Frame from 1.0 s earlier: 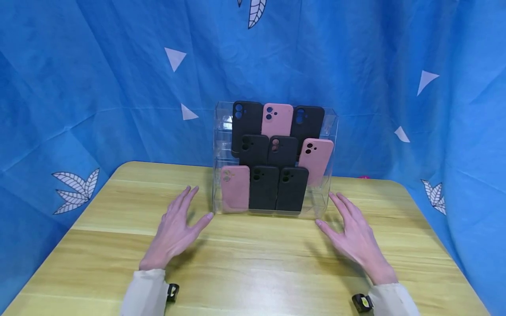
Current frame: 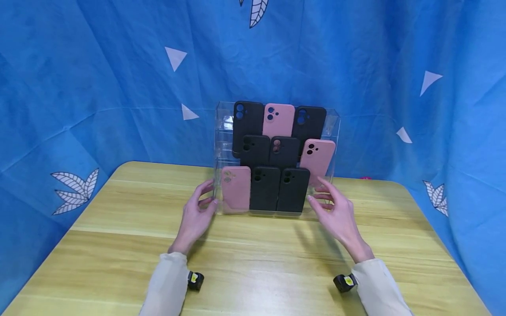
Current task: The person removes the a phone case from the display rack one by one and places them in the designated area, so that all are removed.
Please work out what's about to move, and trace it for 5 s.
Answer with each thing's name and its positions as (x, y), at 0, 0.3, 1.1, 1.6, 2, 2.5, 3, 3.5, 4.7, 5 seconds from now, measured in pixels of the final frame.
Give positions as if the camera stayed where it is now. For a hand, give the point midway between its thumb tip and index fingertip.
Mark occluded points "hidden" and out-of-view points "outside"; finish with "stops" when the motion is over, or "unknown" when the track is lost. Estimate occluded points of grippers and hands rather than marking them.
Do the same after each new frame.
black phone case: (293, 190) (293, 190) (291, 189) (292, 189) (296, 185) (298, 185) (293, 196) (281, 211) (260, 233) (257, 235)
right hand: (314, 186) (310, 183) (306, 183) (306, 181) (310, 176) (314, 177) (310, 188) (297, 201) (274, 216) (270, 219)

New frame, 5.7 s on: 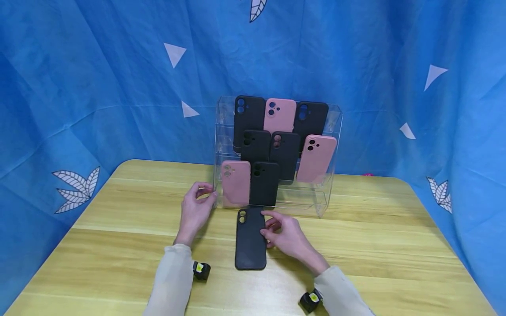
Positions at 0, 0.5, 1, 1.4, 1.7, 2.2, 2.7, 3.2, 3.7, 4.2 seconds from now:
right hand: (262, 222) (257, 221) (255, 221) (258, 218) (264, 211) (275, 195) (281, 187) stops

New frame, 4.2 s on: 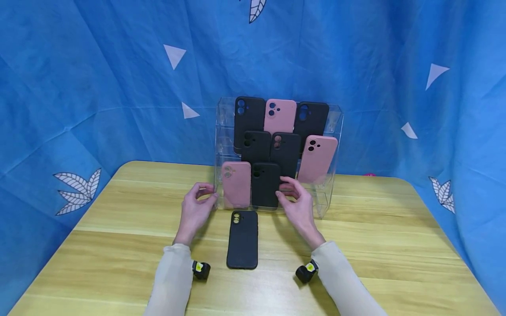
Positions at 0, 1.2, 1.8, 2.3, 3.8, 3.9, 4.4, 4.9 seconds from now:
black phone case: (266, 185) (272, 182) (275, 191) (276, 201) (281, 231) (281, 233) (279, 240) (275, 240)
right hand: (279, 185) (286, 182) (289, 189) (291, 198) (292, 222) (292, 224) (291, 230) (286, 229)

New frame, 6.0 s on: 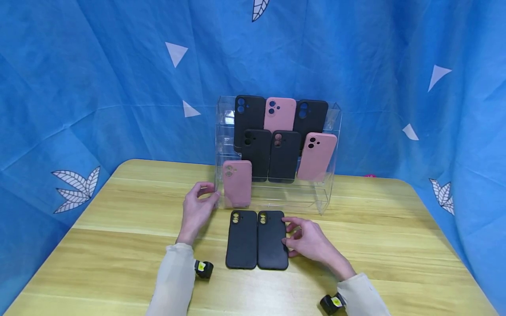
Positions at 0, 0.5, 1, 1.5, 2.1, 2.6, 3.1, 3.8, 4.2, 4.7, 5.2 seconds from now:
pink phone case: (237, 183) (237, 183) (237, 183) (237, 183) (237, 183) (237, 183) (237, 183) (237, 184) (240, 184) (244, 183) (250, 179)
right hand: (284, 229) (283, 227) (281, 217) (277, 200) (267, 190) (258, 184) (255, 183) (253, 182) (254, 182) (258, 182) (264, 180)

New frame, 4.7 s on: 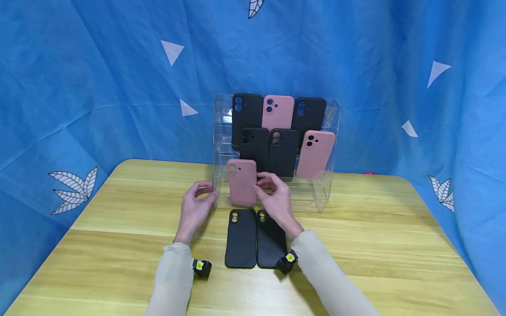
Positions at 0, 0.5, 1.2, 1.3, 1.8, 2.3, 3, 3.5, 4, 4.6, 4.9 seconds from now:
pink phone case: (242, 183) (249, 179) (260, 179) (262, 181) (268, 192) (275, 199) (286, 209) (295, 217) (303, 225) (304, 233) (304, 235)
right hand: (257, 180) (263, 179) (275, 181) (276, 181) (282, 187) (289, 195) (299, 203) (308, 210) (317, 217) (318, 224) (316, 226)

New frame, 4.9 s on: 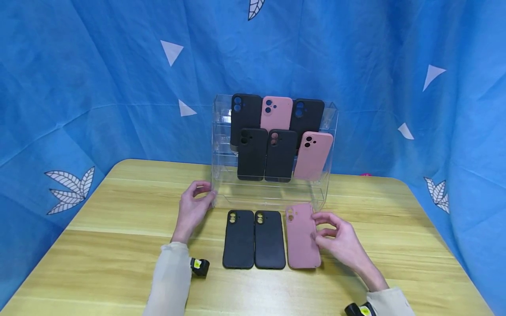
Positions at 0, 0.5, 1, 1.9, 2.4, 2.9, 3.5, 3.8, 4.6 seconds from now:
right hand: (313, 226) (308, 228) (305, 229) (309, 222) (315, 208) (322, 189) (332, 163) (333, 154) (329, 141)

